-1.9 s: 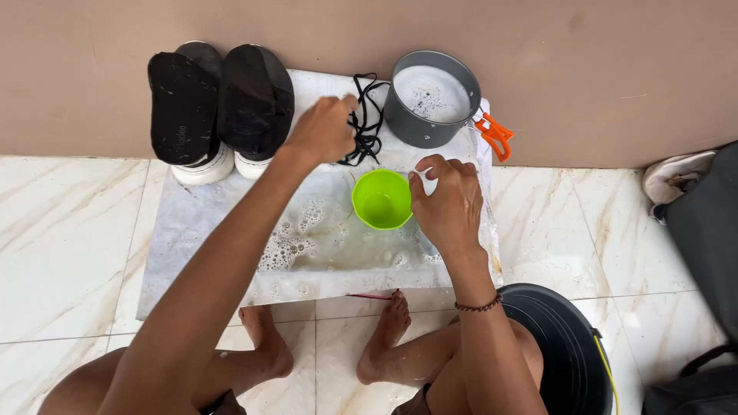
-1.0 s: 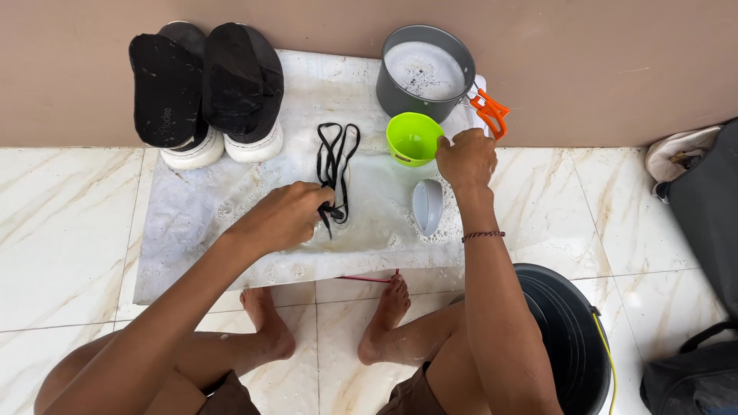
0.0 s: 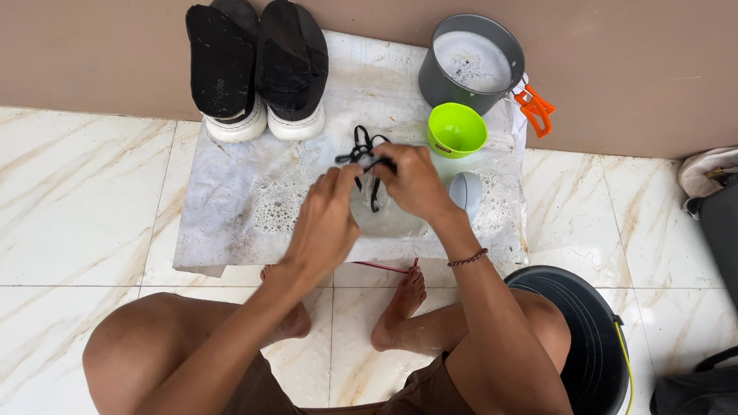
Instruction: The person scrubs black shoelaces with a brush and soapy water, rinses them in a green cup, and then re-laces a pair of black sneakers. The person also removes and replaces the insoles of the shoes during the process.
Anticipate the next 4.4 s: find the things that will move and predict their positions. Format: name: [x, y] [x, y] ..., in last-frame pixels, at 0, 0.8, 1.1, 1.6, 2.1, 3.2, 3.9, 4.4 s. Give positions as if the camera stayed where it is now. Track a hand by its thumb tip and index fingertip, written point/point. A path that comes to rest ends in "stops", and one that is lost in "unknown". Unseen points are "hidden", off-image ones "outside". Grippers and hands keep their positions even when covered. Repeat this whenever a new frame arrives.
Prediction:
black shoelaces: [368, 164] [401, 139] [401, 147] [409, 139] [419, 143] [392, 169] [380, 161] [365, 173]
left hand: [334, 209]/[361, 175] [356, 210]/[352, 177] [293, 206]/[280, 180] [417, 220]/[415, 186] [351, 209]/[334, 175] [344, 223]/[320, 194] [351, 149]/[360, 139] [309, 162]/[317, 167]
right hand: [372, 169]/[367, 158] [418, 135]/[419, 128] [418, 135]/[418, 131] [424, 131]/[425, 127] [445, 125]/[444, 121] [413, 165]/[407, 151] [412, 148]/[398, 139] [414, 165]/[405, 154]

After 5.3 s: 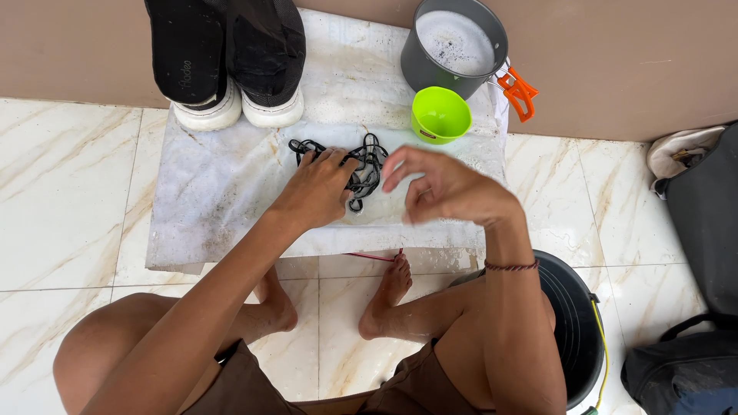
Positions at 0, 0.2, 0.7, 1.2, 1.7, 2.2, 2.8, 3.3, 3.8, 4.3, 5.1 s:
black shoelaces: [355, 167] [356, 168] [358, 168] [356, 172] [355, 176] [358, 175] [356, 176] [328, 184] [344, 176] [347, 181] [299, 183]
gray scrub brush: [449, 187] [449, 187] [449, 187] [449, 187] [446, 186] [469, 32] [476, 30] [339, 171] [366, 171] [398, 177] [372, 169]
left hand: [348, 193]/[356, 165] [346, 193]/[356, 164] [340, 192]/[355, 162] [337, 191]/[354, 161] [336, 201]/[342, 166] [341, 194]/[345, 183] [333, 169]/[338, 171] [331, 191]/[332, 176] [326, 188]/[332, 194] [320, 189]/[320, 187] [347, 184]/[348, 193]
right hand: [406, 216]/[379, 177] [382, 251]/[359, 222] [371, 223]/[357, 201] [332, 253]/[320, 253] [441, 182]/[457, 168] [465, 18]/[482, 12] [500, 3]/[495, 23] [337, 136]/[337, 134] [356, 154]/[358, 145] [396, 152]/[398, 146] [366, 155]/[372, 148]

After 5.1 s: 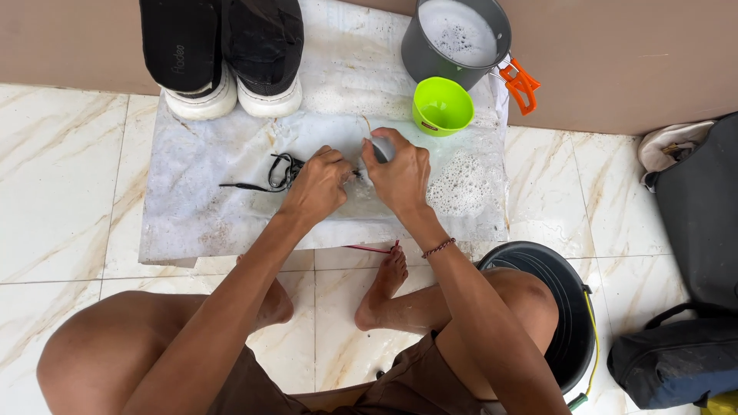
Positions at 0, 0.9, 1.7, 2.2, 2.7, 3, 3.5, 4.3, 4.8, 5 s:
black shoelaces: [297, 173] [334, 175] [332, 175] [321, 175] [335, 173] [338, 172] [326, 174] [339, 173] [335, 176] [346, 175]
gray scrub brush: [376, 159] [382, 165] [377, 168] [351, 166] [396, 159] [399, 159] [360, 168] [409, 159] [383, 164] [438, 165]
left hand: [347, 174]/[347, 183] [337, 177]/[340, 179] stops
right hand: [367, 144]/[373, 137] [366, 155]/[374, 151] [362, 158]/[373, 155] [339, 158]/[346, 155] [384, 151]/[390, 146] [389, 151]/[398, 146] [351, 156]/[357, 155] [399, 152]/[407, 148] [372, 155]/[381, 150] [433, 157]/[439, 154]

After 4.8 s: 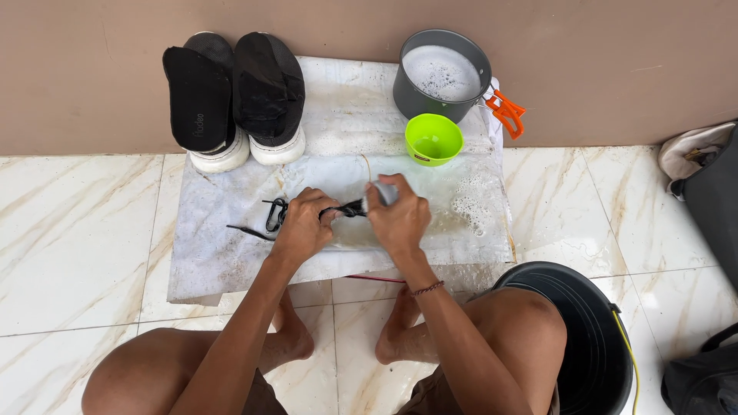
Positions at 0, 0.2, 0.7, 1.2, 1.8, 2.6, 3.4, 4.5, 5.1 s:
black shoelaces: [339, 210] [350, 208] [340, 207] [328, 210] [332, 209] [359, 184] [328, 201] [344, 216] [341, 209]
gray scrub brush: [382, 196] [433, 192] [390, 192] [358, 197] [363, 204] [448, 186] [394, 199] [364, 189] [371, 196]
left hand: [339, 210]/[341, 214] [338, 208]/[340, 211] [338, 209]/[341, 212] [336, 209]/[342, 210] [337, 210]/[343, 211] [358, 172]/[359, 177] [320, 236]/[313, 188] [328, 218]/[341, 225] [329, 215]/[335, 218]
right hand: [370, 188]/[379, 183] [428, 185]/[433, 182] [378, 188]/[384, 184] [346, 191]/[351, 184] [354, 199]/[360, 195] [443, 168]/[451, 163] [395, 173]/[401, 168] [354, 174]/[366, 173] [359, 190]/[375, 187]

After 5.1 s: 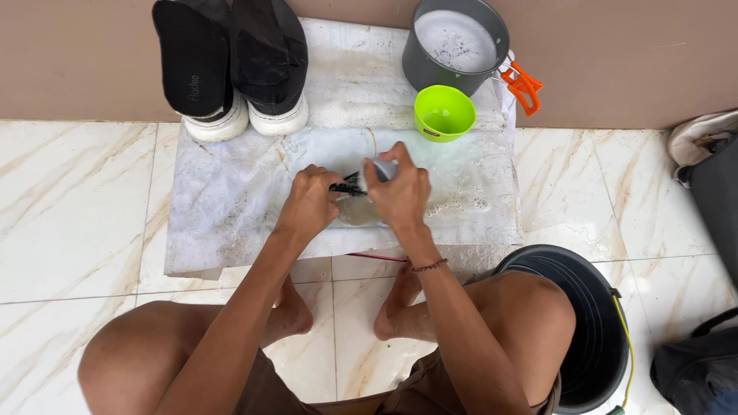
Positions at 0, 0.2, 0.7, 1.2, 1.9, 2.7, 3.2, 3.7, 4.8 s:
black shoelaces: [346, 186] [356, 181] [363, 183] [354, 192] [354, 194] [366, 189] [372, 189] [358, 190] [341, 190]
gray scrub brush: [378, 173] [437, 166] [415, 171] [383, 168] [391, 171] [425, 173] [469, 175] [402, 182] [363, 176]
left hand: [333, 192]/[339, 195] [331, 190]/[337, 191] [335, 190]/[344, 190] [335, 196]/[347, 199] [330, 203]/[335, 210] [336, 199]/[339, 206] [333, 199]/[338, 204] [332, 200]/[337, 203] [329, 203]/[333, 206]
right hand: [365, 166]/[382, 163] [426, 157]/[441, 158] [405, 161]/[419, 164] [374, 155]/[388, 157] [381, 160]/[392, 160] [411, 157]/[425, 158] [465, 167]/[472, 167] [395, 173]/[399, 169] [351, 170]/[363, 164]

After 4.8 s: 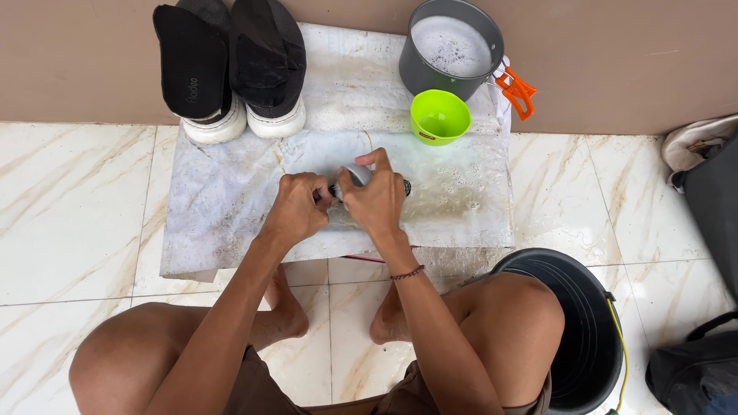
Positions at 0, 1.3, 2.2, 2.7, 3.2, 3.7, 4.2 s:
gray scrub brush: [357, 178] [359, 181] [390, 159] [400, 154] [399, 171] [395, 164] [364, 168]
left hand: [324, 203]/[327, 206] [313, 209]/[315, 217] [369, 200]/[355, 188] [334, 205]/[342, 176] [321, 196]/[319, 205] stops
right hand: [346, 171]/[357, 165] [340, 174]/[359, 169] [379, 155]/[386, 137] [398, 131]/[403, 126] [391, 160]/[402, 157] [385, 155]/[396, 150] [355, 155]/[362, 152]

